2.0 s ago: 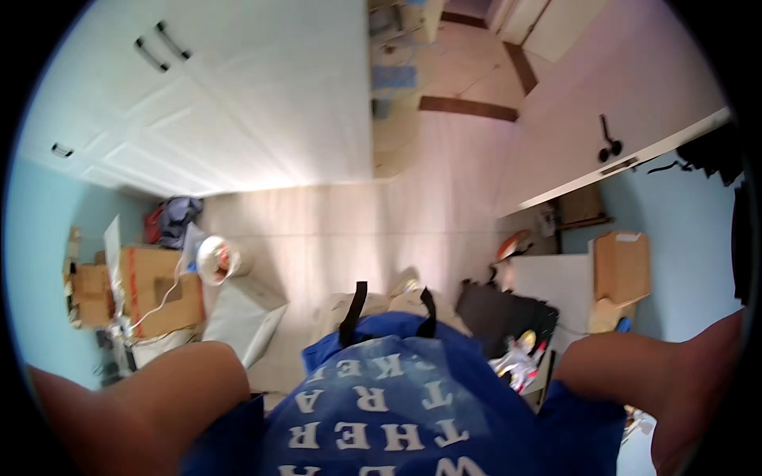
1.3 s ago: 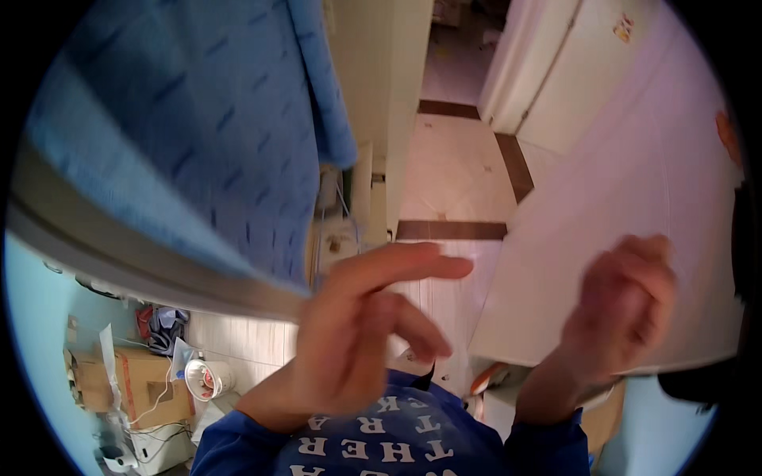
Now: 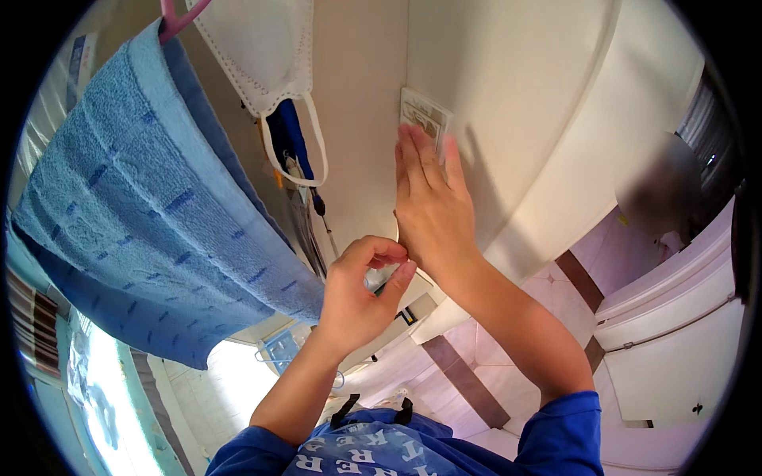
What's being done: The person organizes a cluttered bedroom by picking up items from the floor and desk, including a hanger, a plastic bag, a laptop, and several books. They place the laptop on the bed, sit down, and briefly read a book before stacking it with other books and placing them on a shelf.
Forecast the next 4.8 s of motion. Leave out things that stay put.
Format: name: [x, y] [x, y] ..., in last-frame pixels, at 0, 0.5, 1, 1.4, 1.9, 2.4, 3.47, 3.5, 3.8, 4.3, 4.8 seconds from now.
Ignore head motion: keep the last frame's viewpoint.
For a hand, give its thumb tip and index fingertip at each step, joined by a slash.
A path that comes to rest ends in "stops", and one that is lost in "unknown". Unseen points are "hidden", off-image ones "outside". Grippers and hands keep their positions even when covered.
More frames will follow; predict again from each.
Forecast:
light blue clothes hanger: [289, 353] [289, 353] [289, 353] [289, 353] [250, 397] [237, 413] [227, 372] [230, 360] [246, 342] [196, 328] [185, 320]
left hand: [408, 265]/[402, 255] [340, 407]/[357, 397] [246, 414]/[253, 405] [252, 407]/[249, 392] [249, 429]/[240, 405] [236, 463]/[233, 453] [188, 413]/[187, 415] [187, 410]/[186, 413] [181, 385]/[184, 390] [151, 372]/[154, 374] [147, 383]/[151, 379]
right hand: [416, 192]/[408, 150] [341, 371]/[329, 347] [275, 418]/[278, 408] [334, 364]/[340, 376] [272, 417]/[281, 436] [274, 410]/[276, 412] [231, 360]/[241, 368] [234, 355]/[244, 363] [249, 352]/[255, 360] [192, 330]/[198, 337] [183, 359]/[189, 362]

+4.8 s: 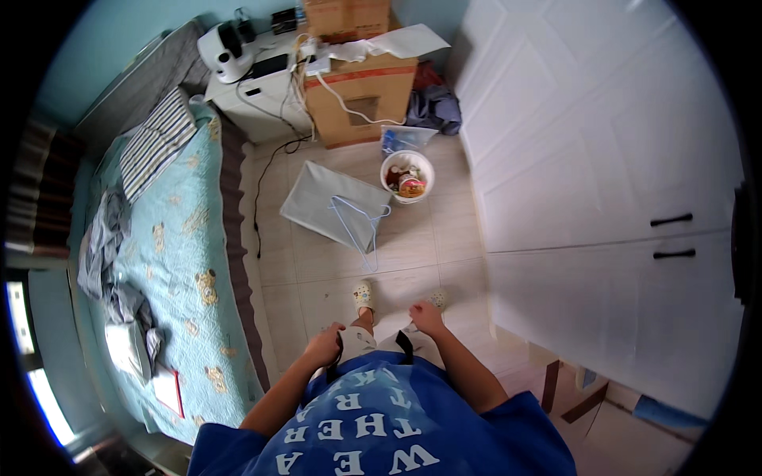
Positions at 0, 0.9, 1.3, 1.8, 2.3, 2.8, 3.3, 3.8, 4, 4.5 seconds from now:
white paper envelope with blue stripe: [603, 321] [603, 321] [603, 321] [603, 321] [604, 334] [618, 369] [610, 374] [625, 346] stops
green and gray flat packet: [609, 316] [609, 316] [609, 316] [609, 316] [608, 321] [605, 357] [599, 356] [608, 368] stops
left hand: [338, 341]/[341, 331] [491, 386]/[496, 379] [544, 390]/[558, 385] [618, 359]/[626, 350] [613, 345]/[620, 335] [612, 375]/[617, 366] [588, 380]/[598, 371] [595, 399]/[600, 391] [577, 415]/[578, 407] [568, 420]/[570, 411]
right hand: [409, 307]/[411, 309] [520, 418]/[508, 422] [577, 406]/[569, 407] [625, 355]/[616, 358] [620, 364]/[617, 365] [621, 398]/[620, 395] [611, 395]/[608, 394] [619, 367]/[612, 365] [598, 400]/[593, 395] [568, 449]/[569, 436]

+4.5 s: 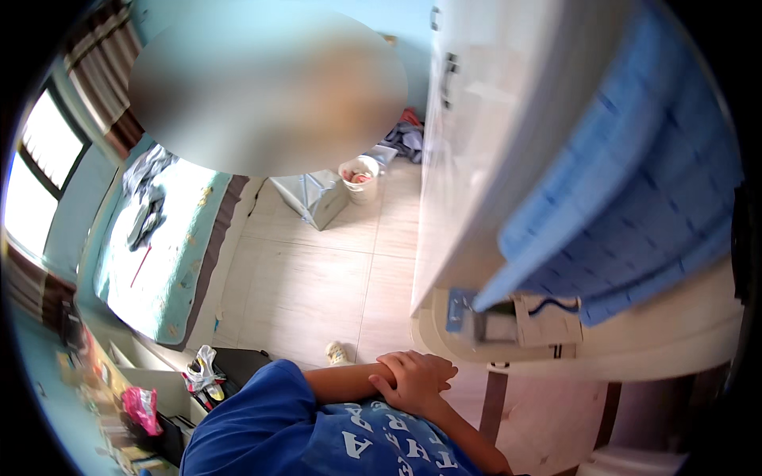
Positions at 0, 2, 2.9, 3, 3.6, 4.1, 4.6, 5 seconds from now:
crumpled white tissue: [337, 83] [337, 83] [342, 121] [339, 124] [329, 146] [322, 170] hidden hidden
white bubble mailer: [372, 81] [372, 81] [372, 81] [372, 81] [372, 81] [372, 81] [380, 78] [374, 117]
left hand: [431, 397]/[439, 386] [288, 160]/[286, 168] [313, 90]/[316, 92] [311, 92]/[314, 95] [321, 119]/[331, 118] [320, 149]/[323, 153] [351, 153]/[354, 169] [347, 124]/[350, 134]
right hand: [373, 377]/[382, 358] [330, 96]/[334, 91] [336, 77]/[336, 82] [333, 79]/[334, 83] [320, 109]/[319, 106] [354, 107]/[359, 94] [380, 73]/[385, 75] [382, 105]/[386, 109]

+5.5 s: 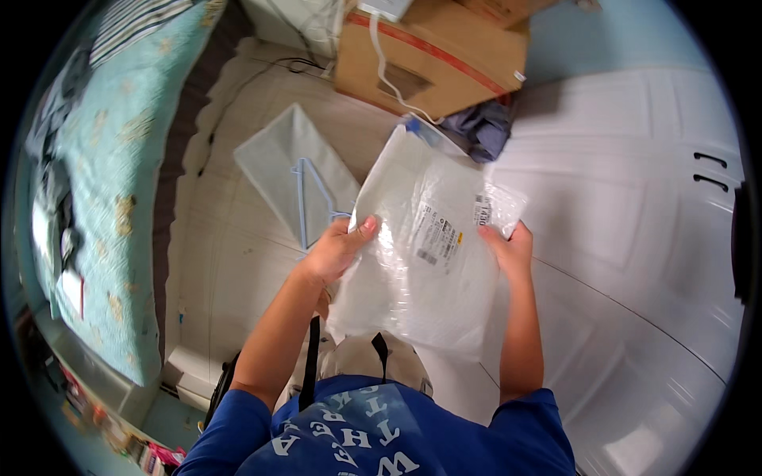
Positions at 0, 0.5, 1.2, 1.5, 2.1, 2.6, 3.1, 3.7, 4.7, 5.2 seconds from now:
white bubble mailer: [429, 238] [290, 304] [205, 348] [246, 405] [185, 418] [179, 439] [166, 449] [163, 441] [158, 461] [173, 452]
pink plastic mailing bag: hidden [178, 460] [178, 460] [178, 460] [178, 460] [178, 460] [178, 460] outside [123, 457] [154, 467]
left hand: [370, 217]/[382, 231] [229, 330]/[237, 320] [246, 395]/[244, 397] [258, 429]/[263, 431] [219, 436]/[223, 429] [203, 454]/[206, 450] [183, 460]/[186, 455] [180, 453]/[179, 446] [173, 471]/[169, 466] [187, 462]/[189, 458]
right hand: [485, 229]/[499, 214] [351, 270]/[358, 256] [246, 341]/[246, 323] [234, 382]/[238, 373] [169, 408]/[169, 407] [152, 426]/[153, 420] [162, 442]/[158, 433] [137, 461]/[136, 460] [125, 444]/[128, 443] [138, 456]/[150, 458]

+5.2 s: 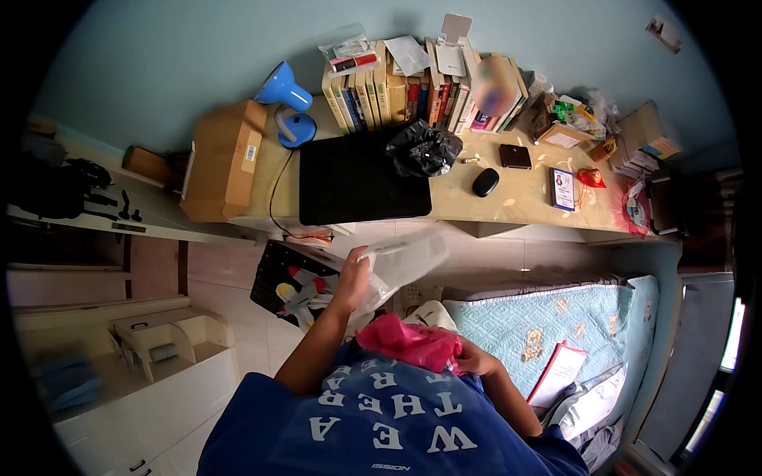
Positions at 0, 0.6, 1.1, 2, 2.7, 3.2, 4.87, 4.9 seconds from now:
white bubble mailer: [399, 264] [438, 256] [412, 294] [383, 292] [393, 258] [366, 293] [451, 272] [449, 275]
pink plastic mailing bag: [411, 343] [432, 290] [412, 293] [378, 297] hidden hidden hidden hidden
crumpled black plastic bag: [423, 150] [423, 150] [423, 150] [407, 172] [420, 277] hidden hidden hidden
left hand: [364, 259]/[366, 249] [405, 285]/[418, 254] [393, 287]/[392, 262] [343, 295]/[351, 292] [387, 301]/[392, 265] [404, 301]/[410, 295] [406, 300]/[414, 285] [407, 297]/[414, 287]
right hand: [444, 368]/[424, 336] [436, 268]/[427, 258] [395, 299]/[387, 278] [431, 183]/[425, 171] [424, 242]/[425, 235] [385, 298]/[378, 291] [500, 278]/[487, 285] [502, 281]/[489, 289]

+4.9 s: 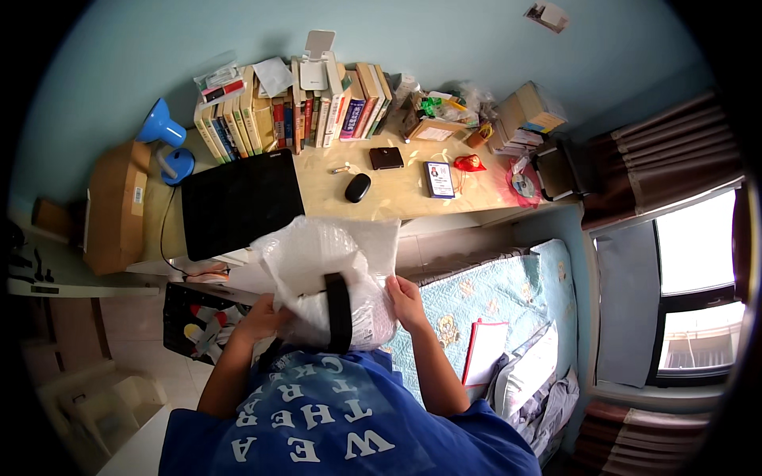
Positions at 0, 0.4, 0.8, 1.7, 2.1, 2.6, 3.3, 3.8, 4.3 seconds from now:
white bubble mailer: [333, 282] [329, 291] [270, 302] outside outside outside outside outside outside
crumpled black plastic bag: hidden hidden [231, 278] outside outside outside outside outside hidden
left hand: [296, 311]/[302, 301] [281, 320]/[293, 312] [244, 340]/[245, 332] outside outside outside outside outside outside
right hand: [389, 277]/[378, 287] [383, 333]/[371, 314] [321, 296]/[316, 294] outside outside outside outside outside outside

